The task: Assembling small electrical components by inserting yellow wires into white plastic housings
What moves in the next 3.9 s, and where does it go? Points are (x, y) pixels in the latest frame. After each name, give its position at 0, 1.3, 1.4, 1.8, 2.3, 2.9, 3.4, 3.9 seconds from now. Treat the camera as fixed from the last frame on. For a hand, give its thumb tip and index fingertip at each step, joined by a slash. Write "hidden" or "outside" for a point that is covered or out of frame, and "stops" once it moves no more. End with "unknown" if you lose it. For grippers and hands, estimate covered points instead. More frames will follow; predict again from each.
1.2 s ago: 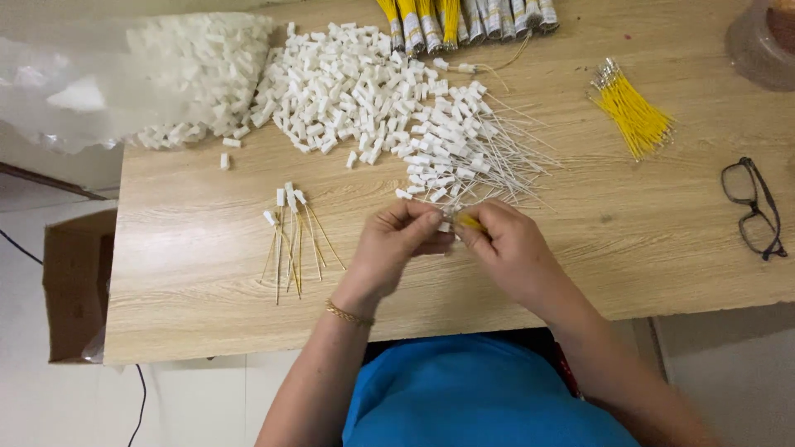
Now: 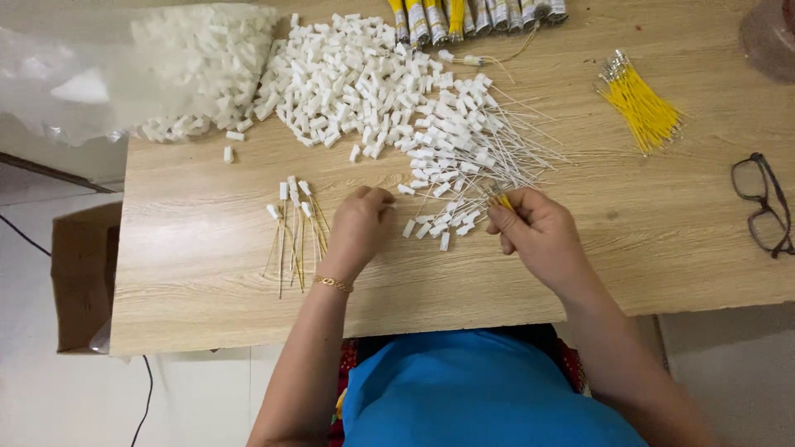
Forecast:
small bunch of yellow wires: (503, 201) (494, 215) (493, 216) (506, 211) (489, 214) (490, 215) (475, 217) (572, 182)
white plastic housing with wire: (389, 205) (457, 217) (457, 218) (447, 207) (453, 213) (455, 215) (450, 218) (301, 187)
left hand: (390, 212)/(392, 203) (458, 213)/(460, 209) (457, 212)/(459, 207) (439, 203)/(443, 192) (443, 206)/(449, 199) (446, 209)/(447, 202) (442, 213)/(442, 206) (290, 181)/(288, 176)
right hand: (494, 206)/(493, 212) (470, 218)/(475, 216) (470, 218)/(472, 217) (480, 210)/(483, 206) (476, 218)/(480, 221) (480, 221)/(482, 225) (468, 218)/(467, 225) (556, 179)/(550, 189)

